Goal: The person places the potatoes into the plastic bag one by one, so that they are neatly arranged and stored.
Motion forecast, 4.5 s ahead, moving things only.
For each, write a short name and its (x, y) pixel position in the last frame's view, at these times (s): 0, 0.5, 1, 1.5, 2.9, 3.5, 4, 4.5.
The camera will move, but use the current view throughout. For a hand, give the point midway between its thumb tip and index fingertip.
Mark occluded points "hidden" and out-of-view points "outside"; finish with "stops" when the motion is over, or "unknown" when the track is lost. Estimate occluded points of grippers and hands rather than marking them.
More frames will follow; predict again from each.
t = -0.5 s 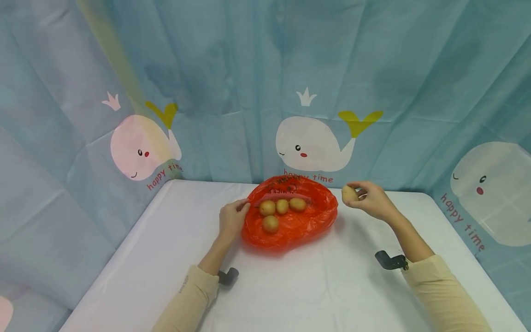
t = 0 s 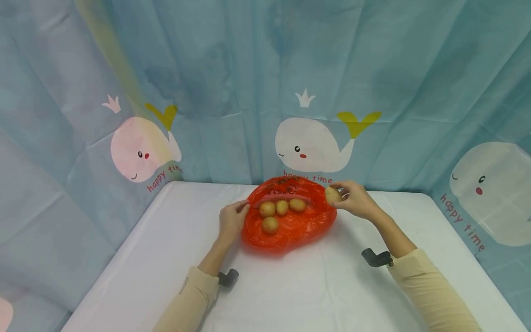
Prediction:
yellow-brown potato: (333, 196) (314, 197) (300, 202) (293, 210) (291, 219) stops
right hand: (326, 196) (308, 199) (293, 203) (284, 211) (284, 222) (284, 221) (285, 214) unknown

